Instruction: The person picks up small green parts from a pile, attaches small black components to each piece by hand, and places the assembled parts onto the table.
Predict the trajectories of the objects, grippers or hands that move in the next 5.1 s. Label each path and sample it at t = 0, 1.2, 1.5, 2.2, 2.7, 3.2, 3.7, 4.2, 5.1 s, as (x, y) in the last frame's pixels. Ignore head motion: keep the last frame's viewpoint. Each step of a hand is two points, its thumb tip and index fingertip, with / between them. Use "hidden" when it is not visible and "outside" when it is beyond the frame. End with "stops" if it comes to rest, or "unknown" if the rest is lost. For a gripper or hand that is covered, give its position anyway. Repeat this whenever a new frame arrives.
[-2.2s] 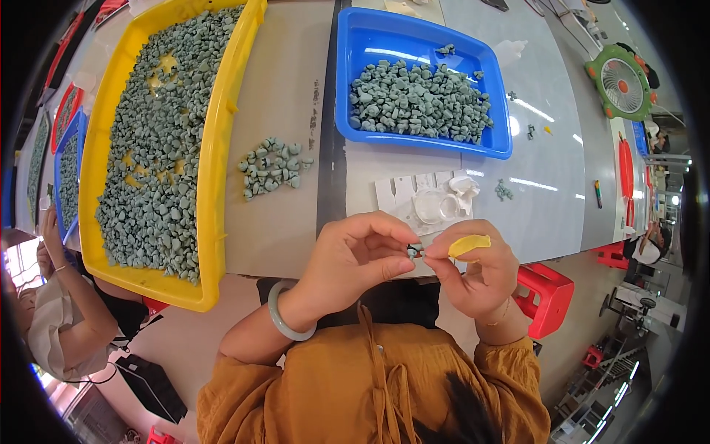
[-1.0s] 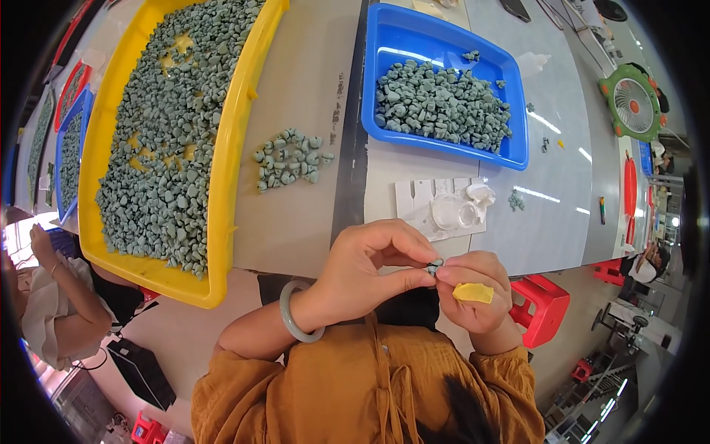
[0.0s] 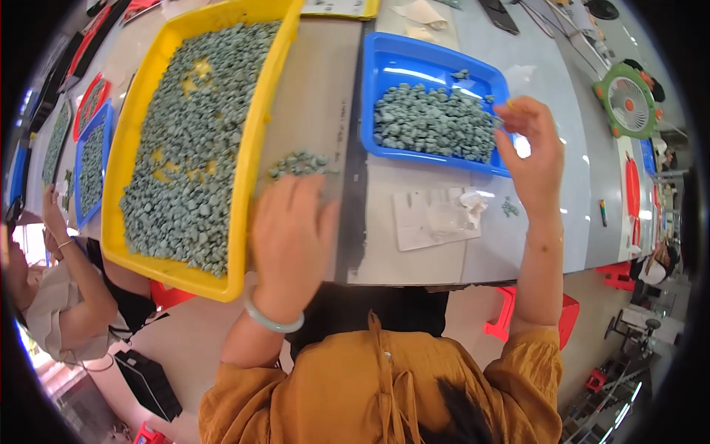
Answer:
small green plastic part: hidden (434, 281) (435, 283) (434, 281) (428, 272) (421, 262) (427, 268) (421, 274) hidden
left hand: (332, 209)/(327, 191) (423, 282)/(430, 279) (427, 287)/(431, 282) (425, 290)/(429, 284) (427, 276)/(428, 267) (423, 279)/(425, 254) (422, 282)/(421, 259) (419, 288)/(417, 266) (310, 212)/(317, 199)
right hand: (499, 135)/(512, 102) (442, 277)/(454, 272) (440, 288)/(450, 283) (436, 286)/(451, 276) (475, 224)/(491, 211) (474, 230)/(486, 218) (433, 274)/(464, 260) (426, 281)/(434, 281) (528, 204)/(531, 190)

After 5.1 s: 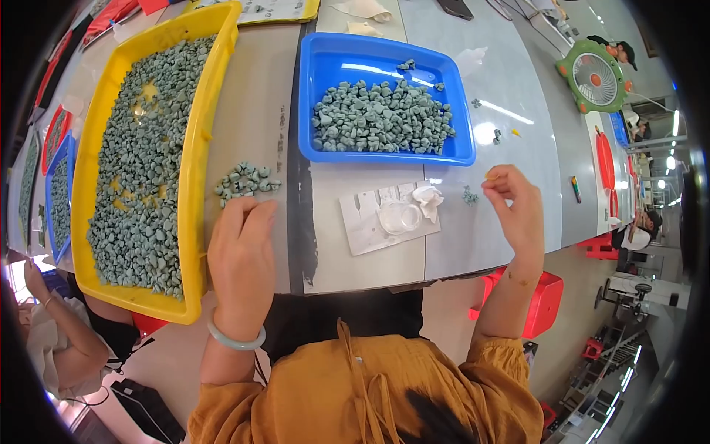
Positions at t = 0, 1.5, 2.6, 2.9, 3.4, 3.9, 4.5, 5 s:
small green plastic part: hidden (398, 281) (380, 261) (380, 265) (381, 266) (385, 273) stops
left hand: (264, 223)/(269, 209) (389, 286)/(391, 284) (381, 277)/(381, 251) (382, 280)/(379, 253) (378, 279)/(378, 257) (381, 288)/(379, 264) (373, 290)/(377, 271) (375, 287)/(377, 275)
right hand: (493, 191)/(495, 176) (407, 279)/(416, 279) (410, 263)/(421, 260) (395, 266)/(404, 266) (393, 275)/(398, 271) (392, 288)/(404, 281) (389, 283)/(399, 287) (388, 280)/(402, 286)

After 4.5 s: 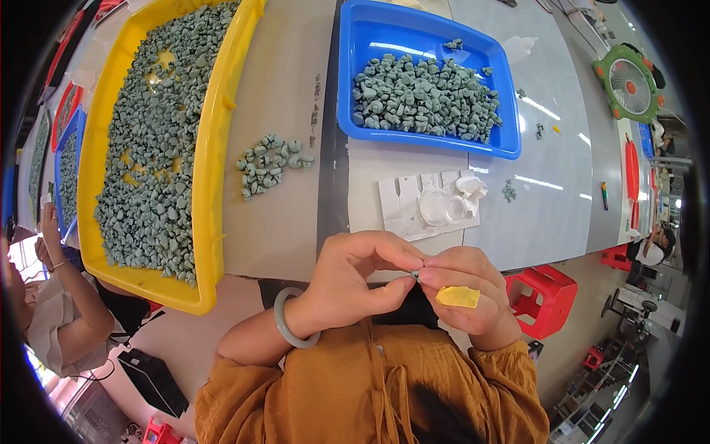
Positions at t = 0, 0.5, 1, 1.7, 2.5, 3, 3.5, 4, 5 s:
left hand: (407, 287)/(414, 268) (409, 284)/(415, 273) (405, 282)/(410, 272) (403, 286)/(406, 278) (416, 293)/(419, 274) (418, 295)/(413, 278) (417, 299)/(413, 286) (301, 182)/(305, 162) (376, 282)/(383, 278)
right hand: (423, 280)/(438, 288) (424, 277)/(441, 288) (419, 292)/(435, 291) (416, 287)/(437, 293) (427, 304)/(465, 262) (418, 304)/(458, 267) (417, 297)/(453, 275) (520, 120)/(532, 105) (475, 241)/(491, 237)

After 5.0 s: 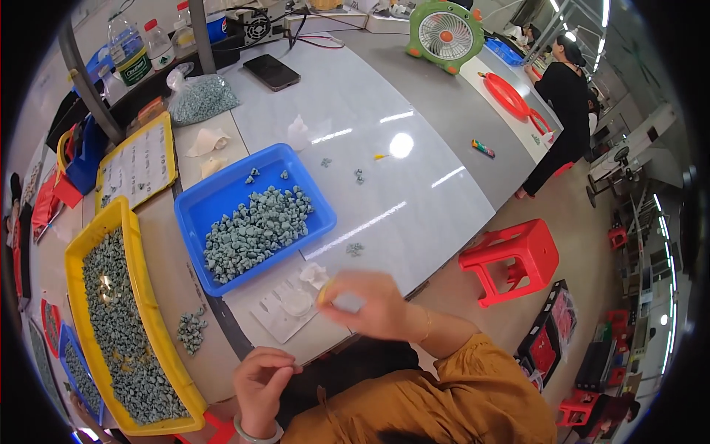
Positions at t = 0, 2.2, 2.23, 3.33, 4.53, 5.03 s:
small green plastic part: hidden hidden hidden (199, 324) (199, 324) (222, 334)
left hand: (289, 369)/(289, 364) (300, 356)/(298, 343) (299, 356)/(297, 342) (295, 354)/(286, 336) (298, 359)/(287, 338) (209, 332)/(201, 325)
right hand: (324, 310)/(327, 302) (323, 300)/(325, 291) (323, 298)/(324, 290) (321, 307)/(320, 299) (303, 351)/(301, 351) (309, 218)/(301, 203)

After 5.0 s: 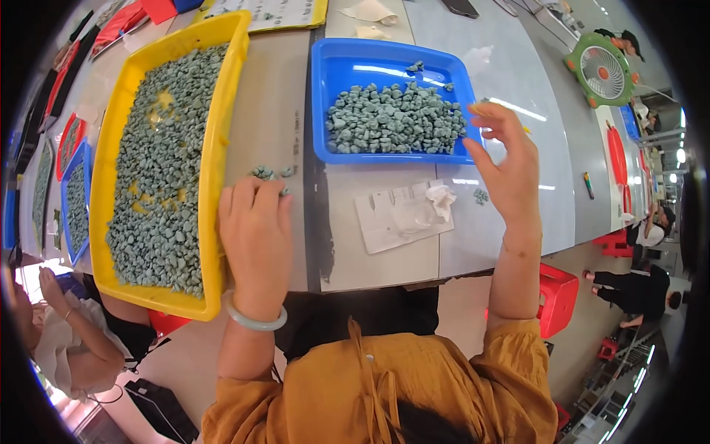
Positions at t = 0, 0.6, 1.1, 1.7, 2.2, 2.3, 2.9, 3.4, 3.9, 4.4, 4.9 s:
small green plastic part: (313, 212) (352, 244) (378, 261) (410, 282) (401, 273) (397, 271) (393, 264) (396, 264) (394, 267) (397, 268) hidden
small green plastic part: (287, 171) (287, 171) (287, 171) (287, 171) (287, 171) (287, 171) (287, 171) (287, 171) (287, 171) (287, 171) (325, 207)
left hand: (285, 202)/(280, 189) (340, 249)/(343, 244) (386, 285)/(395, 278) (403, 285)/(407, 284) (402, 281)/(407, 276) (399, 276)/(403, 268) (396, 280)/(394, 255) (396, 282)/(392, 254) (394, 283)/(389, 261) (396, 281)/(390, 253) (286, 187)/(280, 173)
right hand: (474, 143)/(479, 124) (481, 195)/(487, 184) (448, 251)/(457, 241) (413, 288)/(432, 263) (429, 259)/(446, 249) (442, 232)/(458, 225) (442, 220)/(451, 216) (409, 272)/(425, 267) (405, 277)/(410, 277) (409, 267)/(414, 263) (481, 147)/(492, 121)

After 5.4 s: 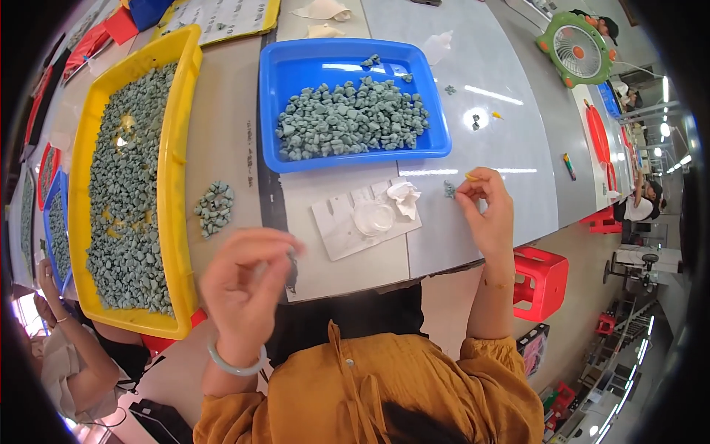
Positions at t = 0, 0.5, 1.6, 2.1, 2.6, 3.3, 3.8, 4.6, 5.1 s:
small green plastic part: (325, 251) (367, 282) (357, 282) (351, 268) (356, 267) (356, 278) (362, 272) hidden hidden
small pile of green plastic parts: (215, 208) (215, 208) (215, 208) (215, 208) (215, 208) (215, 208) (215, 208) (254, 198) (256, 208)
left hand: (286, 261)/(287, 258) (354, 283)/(361, 278) (352, 292)/(351, 279) (347, 282)/(346, 260) (350, 284)/(348, 259) (353, 291)/(355, 270) (354, 285)/(340, 237) (275, 230)/(268, 188) (271, 230)/(267, 209)
right hand: (461, 200)/(469, 181) (376, 278)/(380, 269) (406, 241)/(428, 222) (408, 216)/(415, 211) (371, 276)/(385, 267) (365, 286)/(364, 286) (362, 282)/(360, 258) (459, 185)/(460, 173) (455, 181)/(458, 165)

